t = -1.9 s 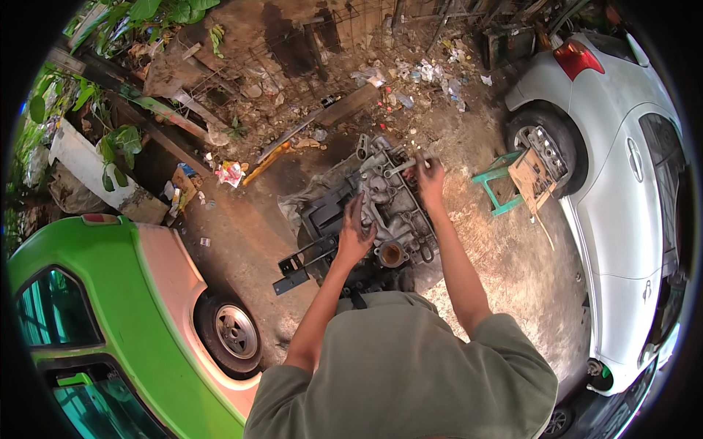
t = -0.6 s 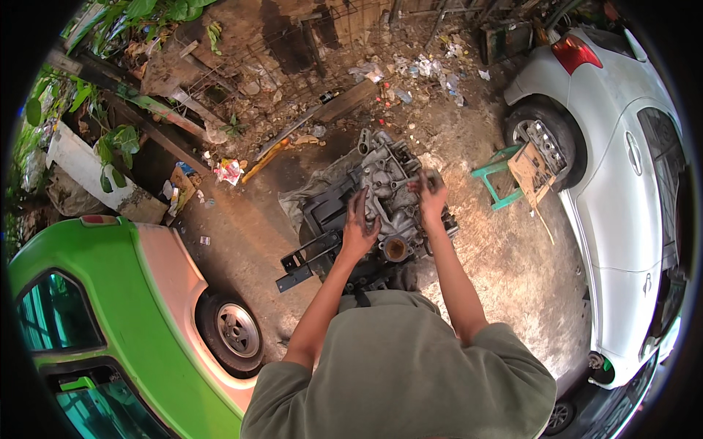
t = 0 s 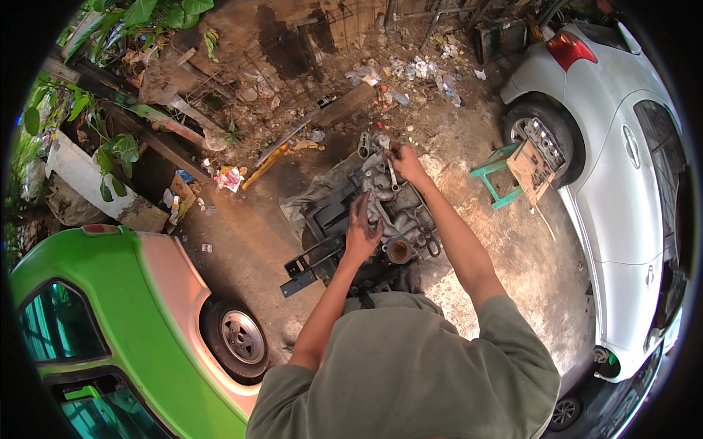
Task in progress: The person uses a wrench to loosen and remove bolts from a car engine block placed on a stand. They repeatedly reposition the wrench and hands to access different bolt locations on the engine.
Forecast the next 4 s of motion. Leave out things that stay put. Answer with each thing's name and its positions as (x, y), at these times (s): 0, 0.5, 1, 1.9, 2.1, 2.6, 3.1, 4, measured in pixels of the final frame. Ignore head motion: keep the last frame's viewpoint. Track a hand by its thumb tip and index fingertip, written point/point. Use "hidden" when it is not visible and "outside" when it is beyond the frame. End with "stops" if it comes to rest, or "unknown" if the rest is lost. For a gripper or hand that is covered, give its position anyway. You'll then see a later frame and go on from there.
silver metal wrench: (392, 170) (413, 180) (414, 198) (400, 173) (376, 162) (397, 160) (416, 196) (415, 197)
right hand: (386, 153)/(389, 151) (426, 176)/(426, 179) (425, 199)/(423, 202) (400, 153)/(404, 155) (372, 162)/(377, 159) (404, 145)/(403, 145) (429, 197)/(422, 194) (428, 198)/(422, 195)

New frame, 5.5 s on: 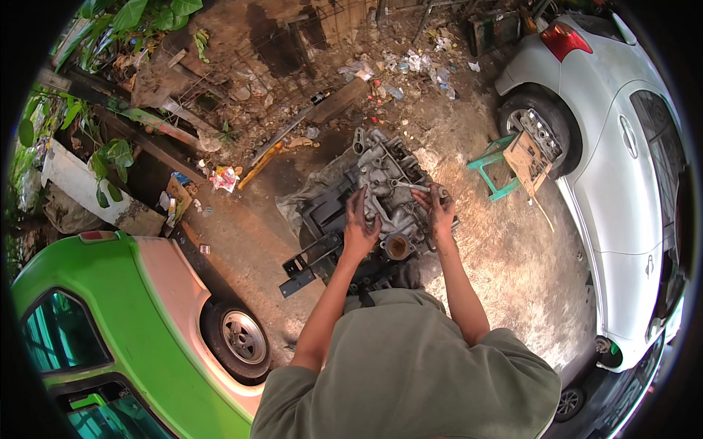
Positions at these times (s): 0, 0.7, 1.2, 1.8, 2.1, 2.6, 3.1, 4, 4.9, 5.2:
silver metal wrench: (413, 187) (410, 188) (387, 164) (408, 164) (411, 182) (410, 188) (372, 158) (413, 188) (409, 186) (371, 158)
right hand: (434, 185)/(426, 184) (428, 189)/(423, 187) (380, 149)/(380, 149) (415, 144)/(412, 150) (429, 180)/(423, 179) (425, 189)/(420, 186) (373, 158)/(374, 153) (429, 189)/(421, 187) (422, 182)/(417, 180) (371, 158)/(375, 154)

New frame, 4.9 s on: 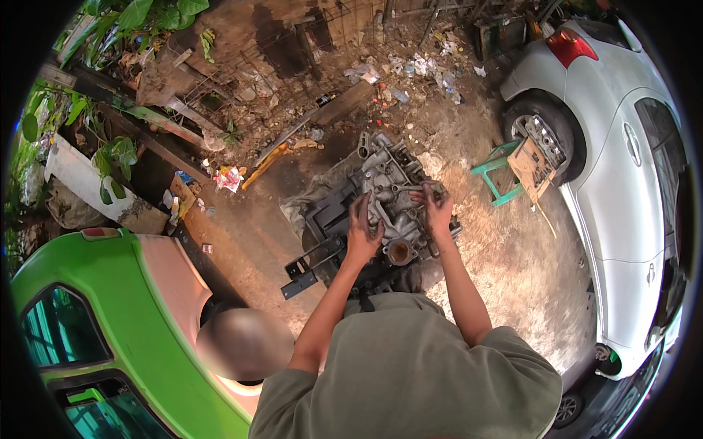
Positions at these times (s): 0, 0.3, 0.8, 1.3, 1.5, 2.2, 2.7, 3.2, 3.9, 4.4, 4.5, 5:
silver metal wrench: (413, 188) (376, 158) (409, 160) (416, 193) (415, 193) (380, 155) (405, 161) (417, 188) (414, 194) (416, 194) (416, 195) (398, 166)
right hand: (425, 183)/(421, 182) (375, 159)/(379, 155) (425, 151)/(420, 151) (427, 194)/(419, 190) (425, 195)/(418, 189) (376, 152)/(382, 143) (419, 147)/(422, 142) (437, 190)/(430, 185) (429, 195)/(424, 191) (427, 194)/(427, 196) (425, 197)/(427, 198) (394, 146)/(401, 140)

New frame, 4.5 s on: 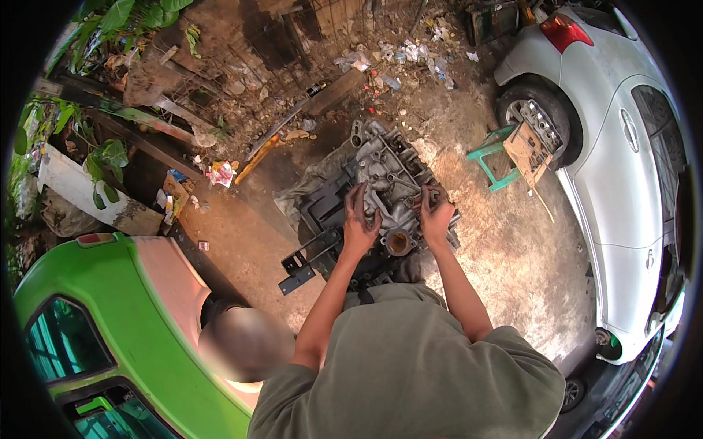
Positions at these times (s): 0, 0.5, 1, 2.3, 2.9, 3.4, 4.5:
silver metal wrench: (413, 187) (393, 158) (394, 149) (415, 180) (373, 145) (412, 173) (409, 173)
right hand: (422, 189)/(424, 190) (388, 137)/(395, 131) (395, 120)/(397, 117) (423, 187)/(425, 174) (366, 150)/(370, 136) (426, 160)/(434, 156) (417, 168)/(412, 166)

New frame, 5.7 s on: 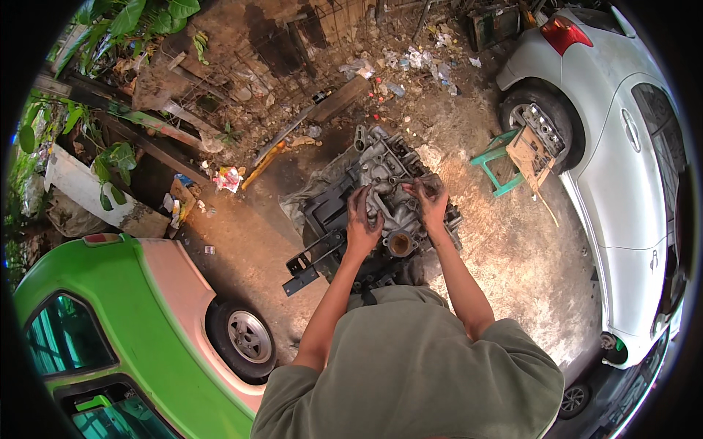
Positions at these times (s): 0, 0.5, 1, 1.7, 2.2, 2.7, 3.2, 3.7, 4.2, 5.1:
silver metal wrench: (413, 181) (412, 182) (377, 155) (408, 176) (411, 188) (410, 189) (410, 175) (387, 161) (381, 156) (410, 183)
right hand: (418, 179)/(417, 181) (422, 182)/(422, 183) (375, 153)/(377, 150) (412, 169)/(414, 171) (420, 192)/(415, 186) (421, 193)/(416, 190) (426, 166)/(427, 166) (375, 147)/(377, 145) (377, 135)/(379, 134) (417, 183)/(412, 178)

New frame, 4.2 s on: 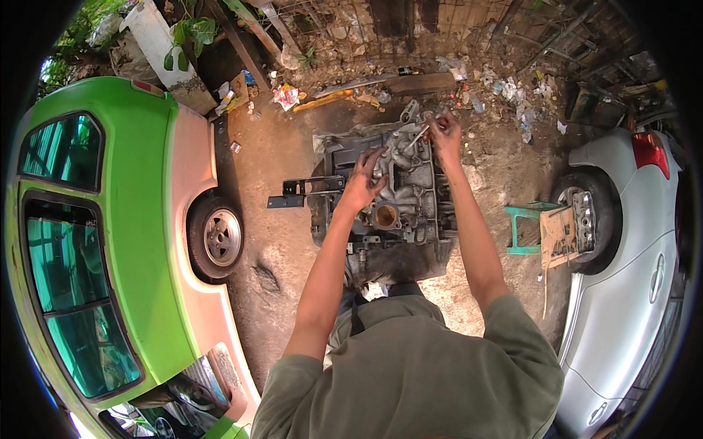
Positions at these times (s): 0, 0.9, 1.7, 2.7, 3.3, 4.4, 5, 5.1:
silver metal wrench: (420, 136) (431, 175) (422, 151) (432, 172) (430, 162) (431, 173) (406, 143) (407, 138)
left hand: (385, 179)/(384, 149) (390, 177)/(388, 149) (381, 186)/(376, 161) stops
right hand: (426, 116)/(428, 117) (437, 178)/(435, 172) (427, 133)/(424, 143) (436, 172)/(428, 171) (436, 149)/(431, 153) (438, 177)/(429, 176) (397, 124)/(409, 130) (398, 113)/(407, 123)

